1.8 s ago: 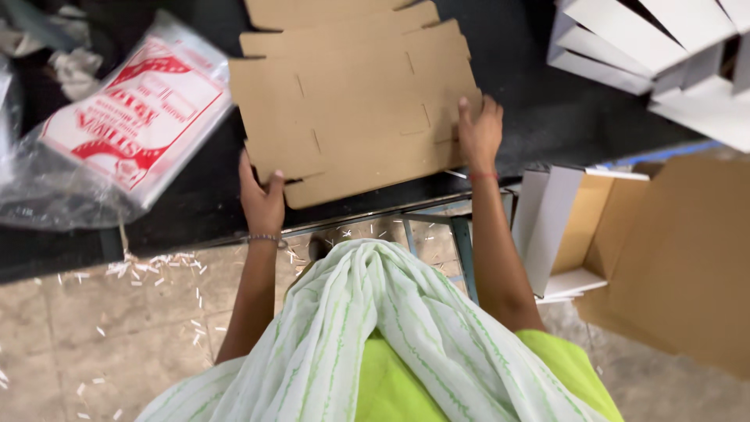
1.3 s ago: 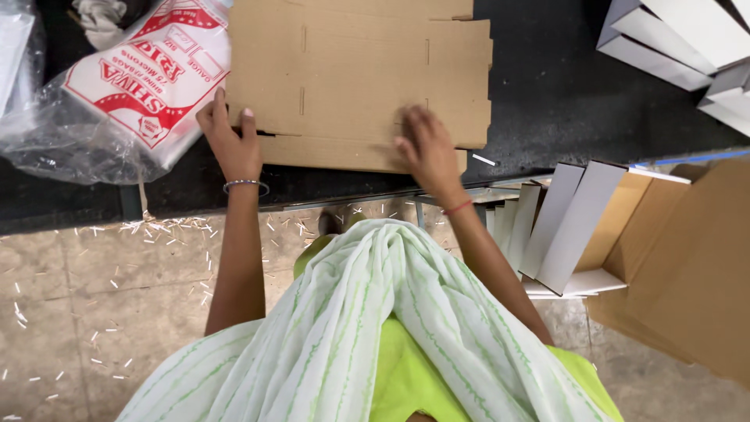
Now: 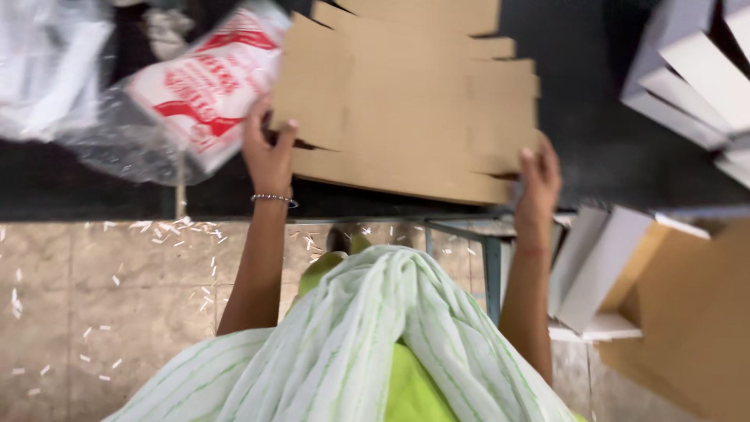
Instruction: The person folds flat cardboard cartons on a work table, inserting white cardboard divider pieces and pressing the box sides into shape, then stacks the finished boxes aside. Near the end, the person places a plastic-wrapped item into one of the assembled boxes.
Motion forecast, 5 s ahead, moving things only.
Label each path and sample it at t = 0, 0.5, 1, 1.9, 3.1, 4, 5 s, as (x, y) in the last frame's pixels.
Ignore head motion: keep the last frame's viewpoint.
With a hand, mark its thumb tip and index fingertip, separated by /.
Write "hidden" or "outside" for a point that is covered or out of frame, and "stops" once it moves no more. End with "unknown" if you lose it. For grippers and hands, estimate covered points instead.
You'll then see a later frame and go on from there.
brown and white cardboard carton: (407, 103) (441, 107) (413, 110) (414, 120) (413, 126) (422, 110) (437, 123)
left hand: (291, 123)/(273, 100) (399, 143)/(379, 101) (399, 121)/(375, 84) (395, 76)/(393, 48) (372, 211)/(374, 181) outside/(380, 17) (396, 75)/(364, 44)
right hand: (530, 157)/(539, 139) (494, 151)/(510, 125) (456, 123)/(448, 117) (447, 83)/(468, 58) (440, 227)/(445, 212) (431, 184)/(421, 177) (399, 193)/(404, 183)

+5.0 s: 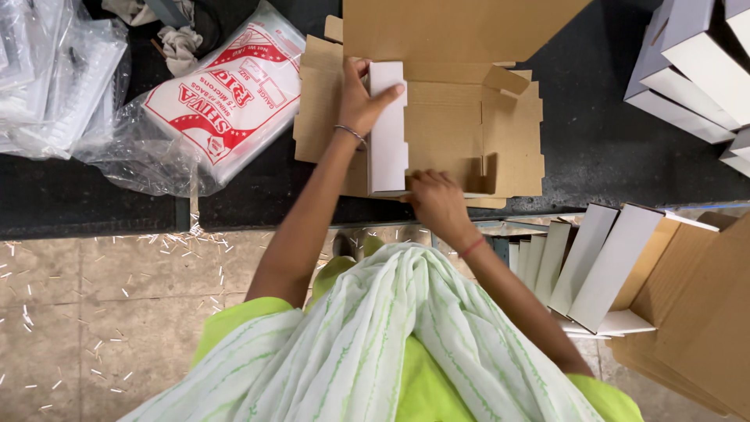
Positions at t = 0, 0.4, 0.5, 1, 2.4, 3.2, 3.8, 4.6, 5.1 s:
brown and white cardboard carton: (443, 129) (446, 120) (448, 111) (473, 93) (406, 104) (408, 92) (404, 89) (406, 83) (403, 83)
left hand: (402, 84)/(370, 55) (391, 89)/(360, 50) (403, 92)/(364, 61) (434, 142)/(431, 111) (416, 169)/(422, 167) (428, 211)/(400, 149) (431, 192)/(407, 153) (431, 171)/(403, 166) (428, 143)/(400, 155)
right hand: (407, 199)/(412, 189) (396, 178)/(410, 154) (407, 172)/(413, 152) (442, 149)/(454, 135) (466, 180)/(488, 168) (474, 132)/(467, 131) (487, 179)/(466, 129) (502, 137)/(467, 130) (491, 129)/(466, 124)

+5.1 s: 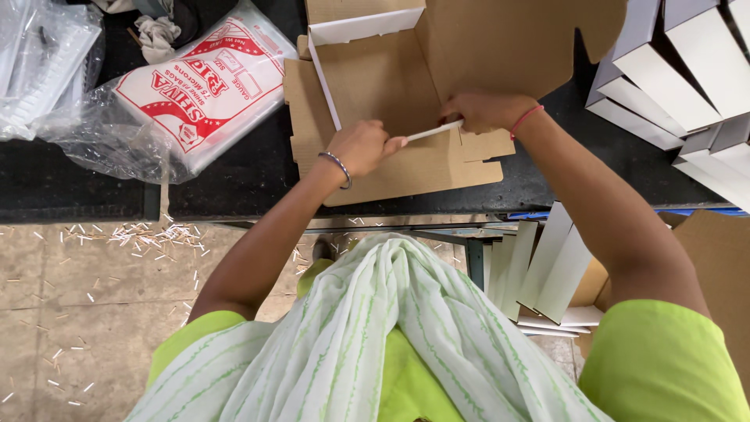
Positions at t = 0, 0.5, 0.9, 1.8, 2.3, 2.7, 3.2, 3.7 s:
brown and white cardboard carton: (381, 80) (380, 81) (374, 92) (356, 122) (83, 316) outside outside outside
left hand: (404, 139)/(378, 151) (384, 117)/(381, 107) (412, 155)/(397, 156) (393, 201)/(389, 193) (101, 405)/(90, 388) outside outside outside
right hand: (466, 128)/(442, 123) (440, 111)/(420, 88) (416, 158)/(419, 135) (409, 174)/(397, 168) (198, 295)/(185, 300) (51, 296)/(26, 315) outside outside

